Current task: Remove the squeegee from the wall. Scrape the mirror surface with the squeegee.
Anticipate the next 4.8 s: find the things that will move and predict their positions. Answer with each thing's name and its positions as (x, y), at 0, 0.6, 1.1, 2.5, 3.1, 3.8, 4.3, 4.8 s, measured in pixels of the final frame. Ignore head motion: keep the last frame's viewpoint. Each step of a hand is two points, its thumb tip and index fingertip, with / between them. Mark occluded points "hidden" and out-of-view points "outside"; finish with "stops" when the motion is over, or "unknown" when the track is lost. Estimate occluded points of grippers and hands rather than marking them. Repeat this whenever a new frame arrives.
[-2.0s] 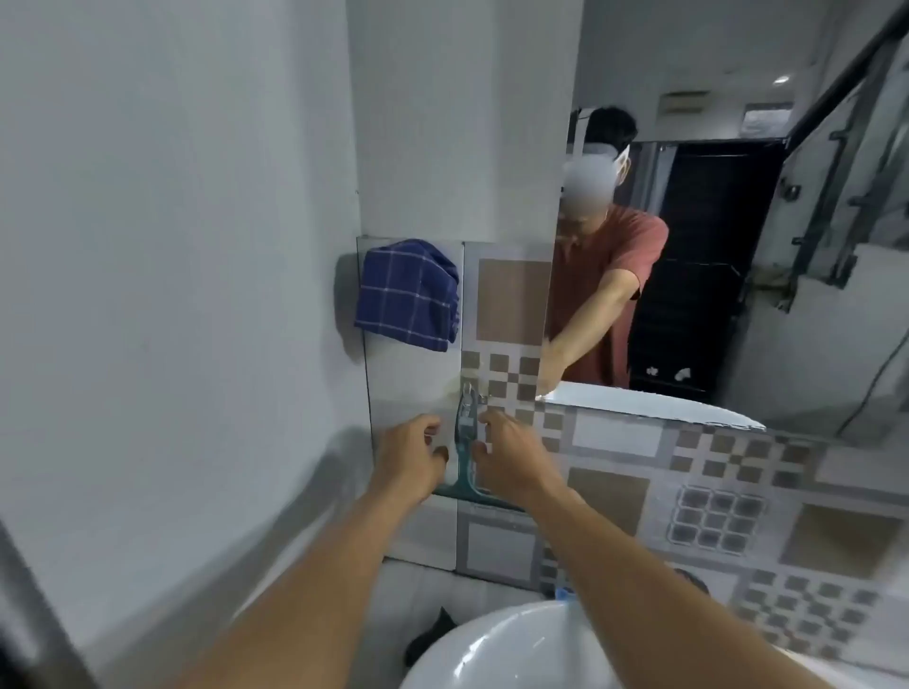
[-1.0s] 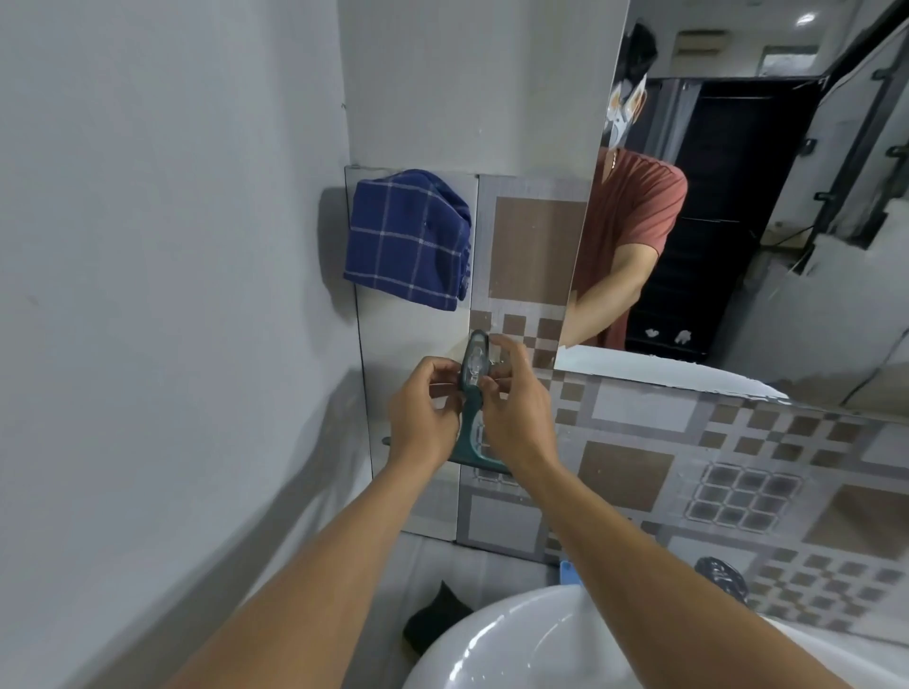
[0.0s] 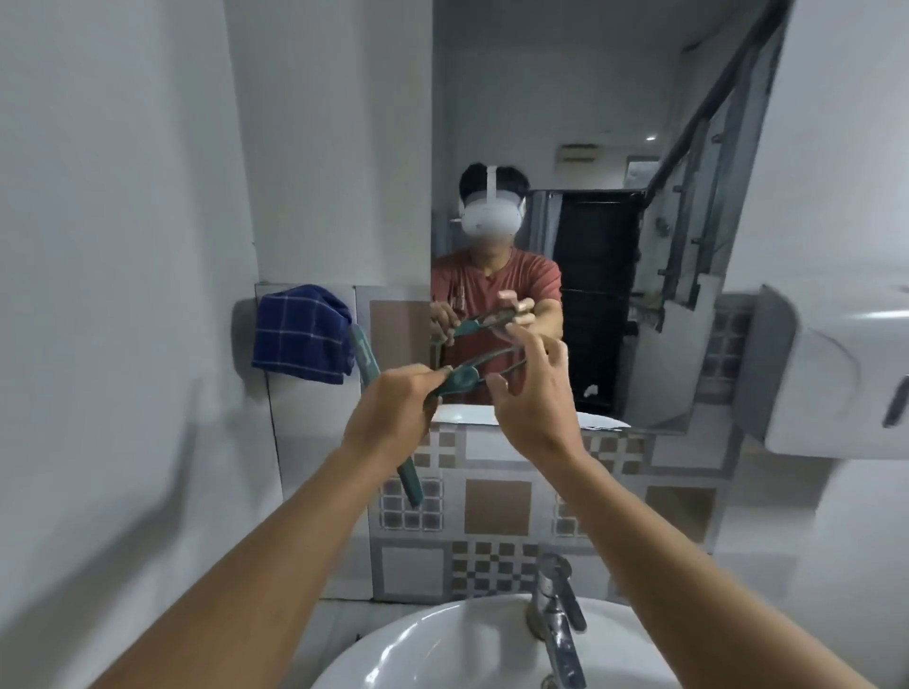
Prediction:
teal squeegee: (426, 389) (520, 221) (500, 92) (558, 49) (638, 50) (694, 54) (720, 45) (738, 62)
left hand: (434, 386)/(450, 366) (517, 287)/(520, 265) (513, 306)/(501, 242) (508, 283)/(496, 217) (506, 288)/(495, 221) stops
right hand: (496, 375)/(507, 326) (571, 250)/(579, 218) (550, 105)/(540, 74) (613, 57)/(593, 26) (701, 63)/(685, 29) (753, 87)/(742, 55) (788, 67)/(773, 41) (787, 108)/(779, 80)

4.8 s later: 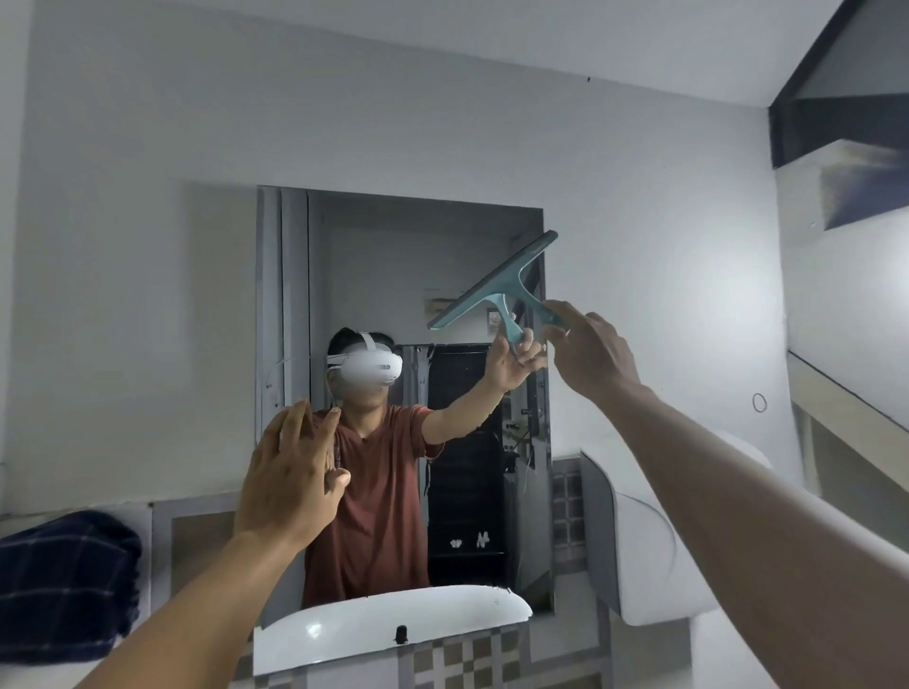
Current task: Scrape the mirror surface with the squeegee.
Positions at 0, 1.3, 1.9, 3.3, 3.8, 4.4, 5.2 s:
teal squeegee: (511, 288) (491, 347) (446, 372) (352, 389) (396, 390) (451, 385) (498, 407)
left hand: (344, 486)/(329, 415) (312, 544)/(312, 467) (308, 561)/(314, 476) (301, 556)/(292, 484) (297, 565)/(288, 497) (306, 561)/(308, 481) (325, 418)/(328, 359)
right hand: (553, 321)/(544, 299) (477, 399)/(493, 364) (409, 414)/(452, 380) (375, 455)/(370, 414) (446, 425)/(426, 394) (504, 410)/(477, 379) (528, 458)/(516, 420)

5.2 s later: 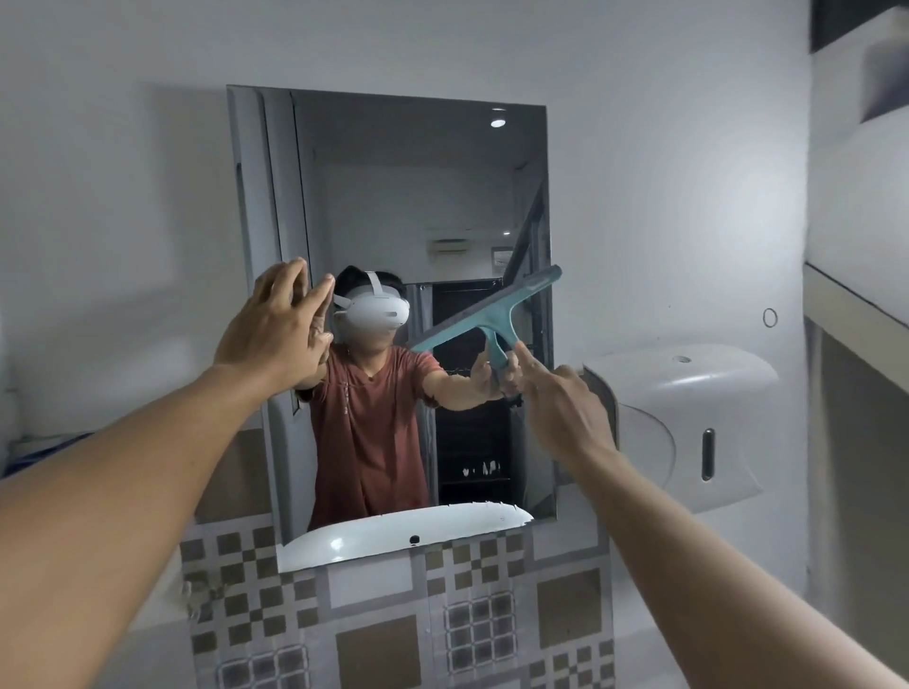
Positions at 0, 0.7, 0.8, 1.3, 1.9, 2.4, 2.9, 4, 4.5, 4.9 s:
teal squeegee: (500, 322) (492, 372) (485, 380) (423, 396) (347, 415) (362, 427) (412, 428) (498, 440) (507, 469) (503, 489)
left hand: (324, 339)/(322, 278) (308, 337)/(308, 271) (309, 338)/(307, 272) (298, 315)/(301, 260) (285, 305)/(291, 250) (290, 309)/(294, 257) (323, 396)/(317, 335) (326, 421)/(329, 357) stops
right hand: (531, 371)/(519, 334) (484, 434)/(496, 379) (468, 436)/(487, 386) (377, 432)/(420, 402) (304, 482)/(343, 429) (380, 494)/(374, 442) (478, 458)/(432, 424) (546, 495)/(523, 444) (528, 533)/(522, 483) (504, 561)/(511, 504)

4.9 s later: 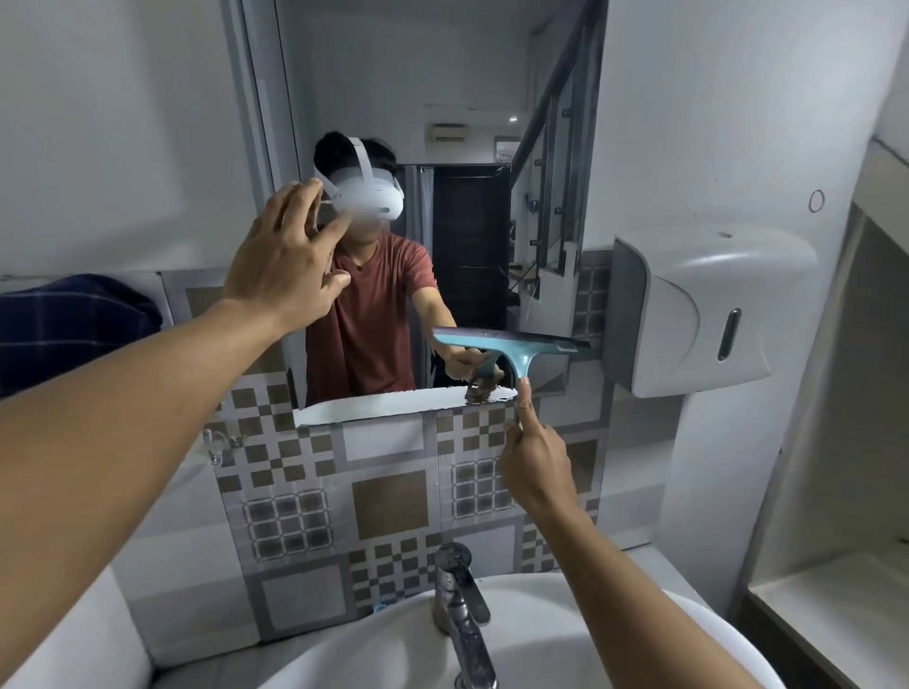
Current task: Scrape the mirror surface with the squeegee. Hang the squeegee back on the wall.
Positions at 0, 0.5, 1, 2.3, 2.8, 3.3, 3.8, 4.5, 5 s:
teal squeegee: (520, 358) (506, 380) (481, 389) (360, 435) (365, 449) (370, 470) (420, 474) (389, 548) (242, 566)
left hand: (340, 279)/(340, 207) (341, 290)/(341, 220) (330, 280)/(334, 211) (331, 278)/(325, 217) (339, 296)/(328, 237) (340, 304)/(334, 241) (425, 464)/(444, 440) (422, 477)/(431, 460) (270, 488)/(269, 445)
right hand: (516, 423)/(528, 372) (486, 435)/(511, 388) (445, 426)/(482, 396) (333, 498)/(368, 445) (368, 535)/(381, 460) (382, 534)/(388, 478) (468, 504)/(459, 471) (442, 420)/(445, 392) (291, 433)/(270, 379)

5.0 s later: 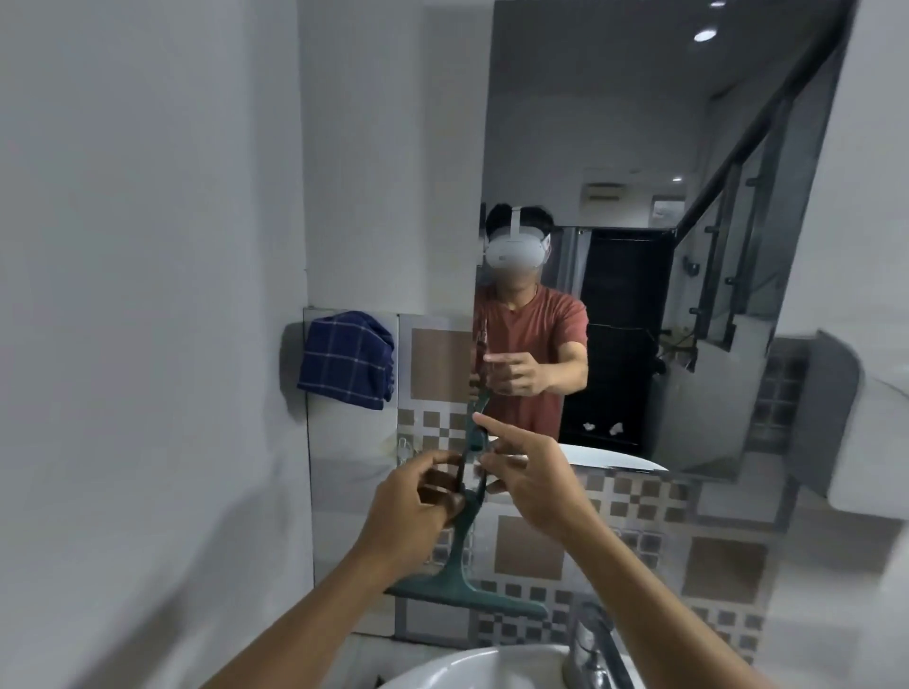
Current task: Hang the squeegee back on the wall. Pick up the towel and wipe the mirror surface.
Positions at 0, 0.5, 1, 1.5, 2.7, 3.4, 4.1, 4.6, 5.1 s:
teal squeegee: (457, 551) (391, 520) (397, 487) (395, 516) (397, 507) (397, 507) (397, 507) (397, 507) hidden
blue plaid towel: (348, 359) (348, 359) (348, 359) (348, 359) (352, 358) (358, 365) (458, 363) (568, 300) (619, 166)
left hand: (460, 498)/(464, 463) (388, 479)/(388, 443) (397, 461)/(397, 428) (391, 492)/(396, 453) (341, 315)/(339, 306) (355, 329)/(358, 318) (464, 311)/(469, 300) (593, 245)/(597, 251) (540, 212)/(533, 210)
right hand: (484, 458)/(474, 410) (409, 466)/(404, 439) (416, 447)/(408, 412) (418, 486)/(410, 447) (367, 338)/(370, 334) (382, 348)/(382, 338) (509, 317)/(501, 318) (565, 291)/(602, 265) (623, 167)/(667, 129)

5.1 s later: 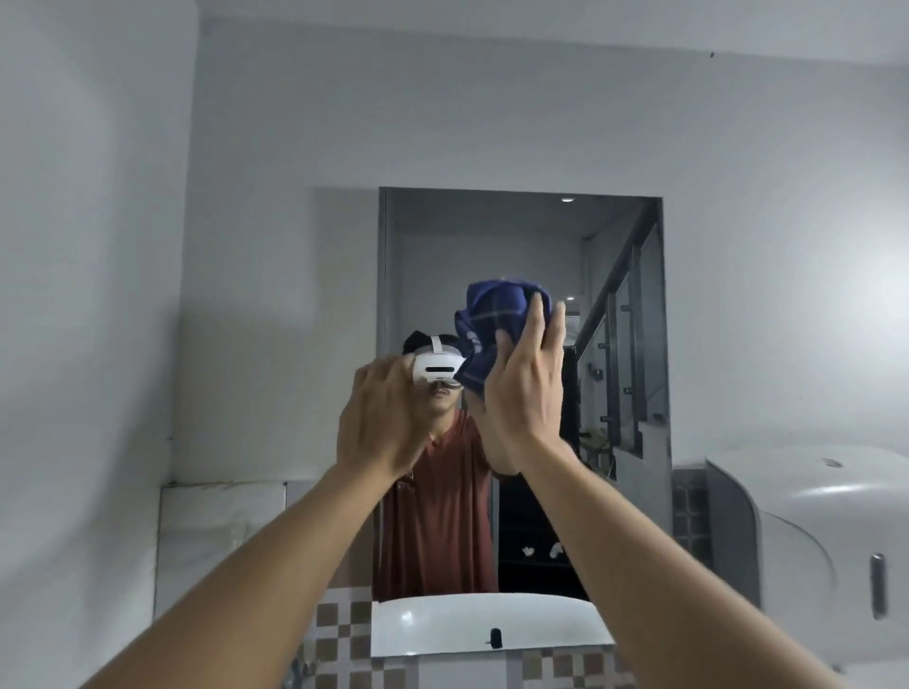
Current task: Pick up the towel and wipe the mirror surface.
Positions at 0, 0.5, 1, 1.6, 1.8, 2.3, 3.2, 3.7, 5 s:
blue plaid towel: (500, 331) (451, 253) (430, 255) (534, 239) (578, 238) (623, 290) (460, 288) (441, 354) (620, 416)
left hand: (431, 372)/(426, 367) (467, 446)/(443, 374) (472, 448)/(443, 373) (471, 450)/(443, 374) (471, 450)/(442, 374) (469, 447)/(442, 374) (440, 499)/(425, 434) (436, 501)/(421, 430) (443, 532)/(420, 461)
right hand: (505, 330)/(537, 296) (438, 255)/(435, 206) (406, 250)/(406, 214) (519, 226)/(525, 192) (563, 222)/(571, 193) (608, 273)/(624, 243) (420, 282)/(436, 247) (421, 366)/(407, 335) (604, 403)/(618, 376)

